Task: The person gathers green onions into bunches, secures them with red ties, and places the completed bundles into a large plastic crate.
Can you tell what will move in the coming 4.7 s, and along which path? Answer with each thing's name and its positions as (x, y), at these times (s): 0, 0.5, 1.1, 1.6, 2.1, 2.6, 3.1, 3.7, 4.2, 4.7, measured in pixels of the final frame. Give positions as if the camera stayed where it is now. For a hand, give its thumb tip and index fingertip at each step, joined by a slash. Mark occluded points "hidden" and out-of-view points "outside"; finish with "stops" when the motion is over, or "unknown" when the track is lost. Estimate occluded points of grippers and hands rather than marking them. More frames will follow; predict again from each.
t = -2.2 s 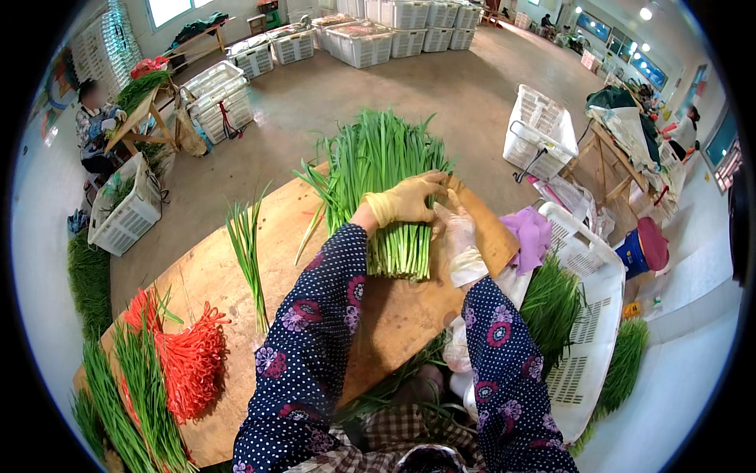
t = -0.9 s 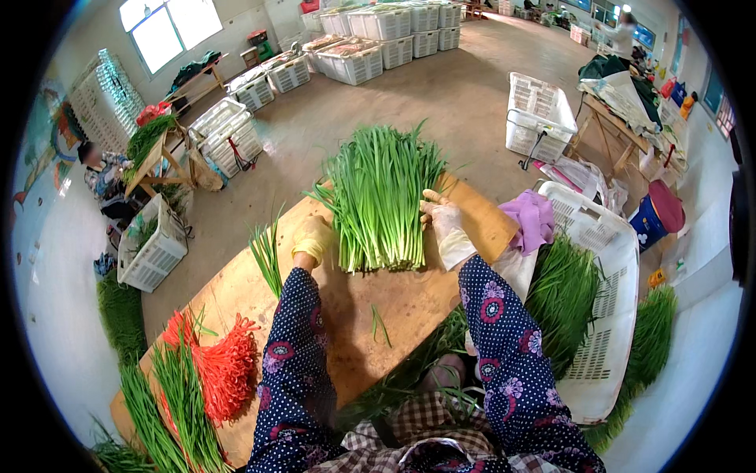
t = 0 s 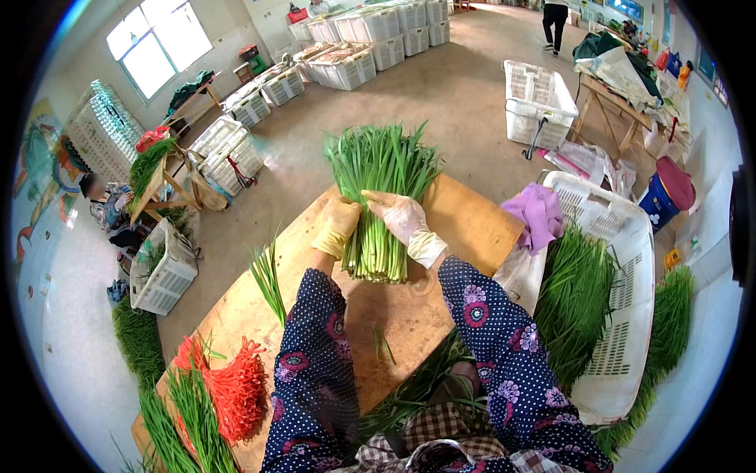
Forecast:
large bunch of green onions: (380, 199) (396, 212) (396, 212) (399, 208) (431, 211) (439, 211) (433, 217) (424, 192) (339, 191) (391, 178)
red tie: hidden hidden hidden (394, 225) (406, 233) (415, 238) (409, 242) hidden hidden hidden
left hand: (355, 206)/(356, 205) (385, 225)/(384, 236) (377, 218)/(384, 234) (384, 224)/(384, 215) (428, 260)/(392, 208) (433, 269)/(385, 211) (440, 268)/(387, 217) (431, 239)/(415, 206) (383, 297)/(384, 274) (424, 303)/(404, 276)
right hand: (370, 205)/(367, 194) (391, 232)/(385, 227) (388, 226)/(388, 222) (406, 220)/(403, 223) (435, 248)/(428, 254) (436, 244)/(435, 252) (440, 250)/(433, 257) (447, 226)/(443, 222) (401, 270)/(396, 253) (417, 268)/(414, 254)

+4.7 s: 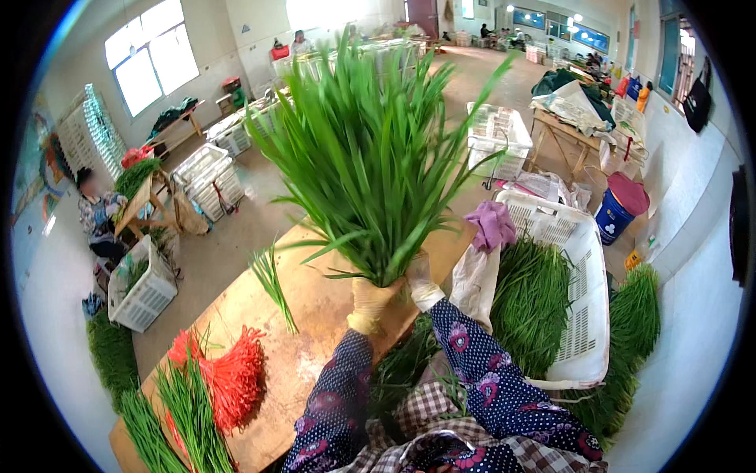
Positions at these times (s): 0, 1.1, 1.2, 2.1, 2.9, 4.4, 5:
large bunch of green onions: (372, 189) (377, 218) (391, 225) (343, 181) (378, 281) (384, 275) (386, 280)
red tie: hidden hidden hidden hidden (428, 292) (428, 277) (424, 273)
left hand: (401, 282)/(384, 263) (398, 295)/(387, 273) (403, 297)/(392, 276) (403, 270)/(398, 256) (423, 325)/(426, 315) (436, 270)/(430, 269) (421, 275)/(418, 278)
right hand: (392, 265)/(389, 254) (408, 255)/(406, 248) (414, 256)/(411, 251) (439, 237)/(438, 236) (435, 263)/(437, 261) (432, 247)/(428, 250) (436, 276)/(431, 249)

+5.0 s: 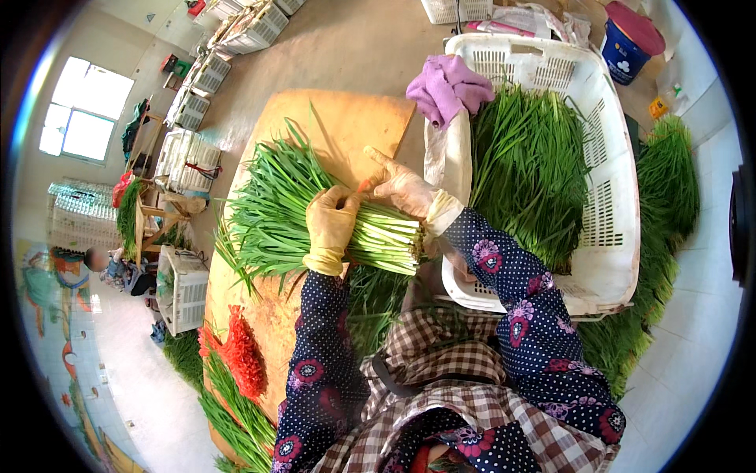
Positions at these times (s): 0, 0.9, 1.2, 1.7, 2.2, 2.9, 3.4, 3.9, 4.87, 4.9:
large bunch of green onions: (313, 219) (323, 212) (322, 211) (326, 206) (324, 208) (319, 208) (302, 217) (278, 217) (289, 210) (294, 198)
left hand: (355, 196)/(354, 199) (361, 196)/(357, 197) (358, 197)/(353, 198) (362, 193)/(357, 194) (362, 196)/(356, 196) (367, 201)/(363, 197) (370, 199)/(367, 196) (323, 232)/(319, 223) (294, 254)/(270, 243) (290, 253)/(277, 242)
right hand: (374, 191)/(367, 153) (367, 193)/(372, 155) (367, 195)/(374, 157) (368, 182)/(369, 157) (366, 193)/(356, 177) (373, 181)/(368, 174) (386, 196)/(389, 190) (329, 225)/(325, 231) (278, 262)/(281, 273) (270, 262)/(272, 272)

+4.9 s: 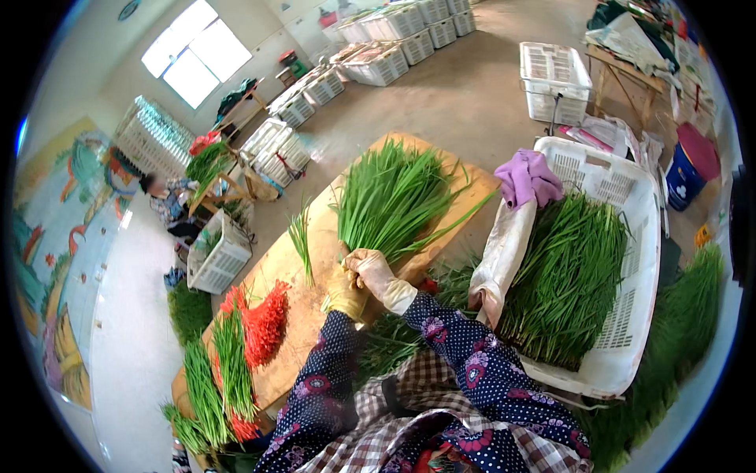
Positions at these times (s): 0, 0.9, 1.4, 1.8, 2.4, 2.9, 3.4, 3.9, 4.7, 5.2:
large bunch of green onions: (384, 219) (375, 236) (394, 223) (399, 225) (365, 197) (477, 235) (547, 295) (572, 321) (611, 354) (628, 391)
red tie: hidden hidden hidden (351, 271) (326, 209) (417, 361) outside (640, 465) hidden hidden
left hand: (359, 261)/(352, 248) (342, 271)/(334, 255) (375, 284)/(348, 252) (366, 283)/(352, 251) (252, 181)/(294, 163) (453, 265)/(464, 201) (594, 406)/(621, 339) (637, 406)/(659, 362) (639, 440)/(660, 398) unknown
right hand: (346, 256)/(344, 265) (337, 274)/(339, 280) (352, 255)/(353, 259) (398, 274)/(396, 241) (341, 242)/(355, 178) (428, 293)/(481, 219) (524, 433)/(619, 398) (594, 428)/(635, 398) (626, 461)/(648, 443) unknown

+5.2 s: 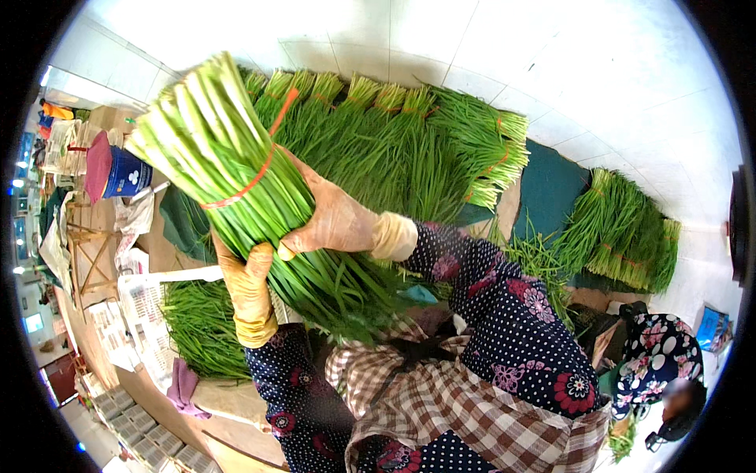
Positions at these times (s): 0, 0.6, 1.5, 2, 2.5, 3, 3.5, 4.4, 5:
large bunch of green onions: (272, 213) (414, 170) (436, 160) (436, 160) (436, 160) hidden hidden hidden hidden
red tie: (250, 186) (404, 105) (416, 114) (416, 114) hidden hidden hidden hidden hidden
left hand: (260, 247)/(230, 206) (395, 235)/(367, 212) (381, 288)/(361, 264) (333, 334)/(320, 311) (296, 390)/(286, 376) (279, 425)/(270, 415) (266, 429)/(261, 420) (250, 424)/(243, 415) (245, 420)/(244, 413)
right hand: (281, 254)/(269, 146) (413, 144)/(420, 116) (426, 227)/(414, 216) (377, 243)/(381, 230) (303, 278)/(297, 268) (236, 352)/(236, 342) (292, 361)/(296, 341) (176, 314)/(160, 292) (182, 313)/(168, 298)

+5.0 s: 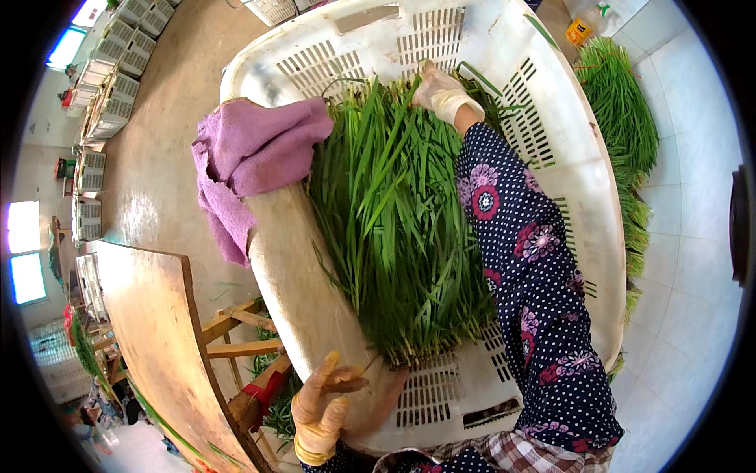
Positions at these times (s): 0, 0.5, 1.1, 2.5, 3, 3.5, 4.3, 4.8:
handful of green onions: hidden hidden (499, 149) (571, 25) hidden hidden outside (229, 472)
left hand: (346, 400)/(330, 359) (367, 379)/(342, 316) (499, 135)/(456, 80) (434, 150)/(405, 105) (413, 217)/(384, 179) outside outside/(233, 465) outside
right hand: (417, 97)/(431, 65) (433, 97)/(446, 79) (475, 95)/(488, 54) unknown

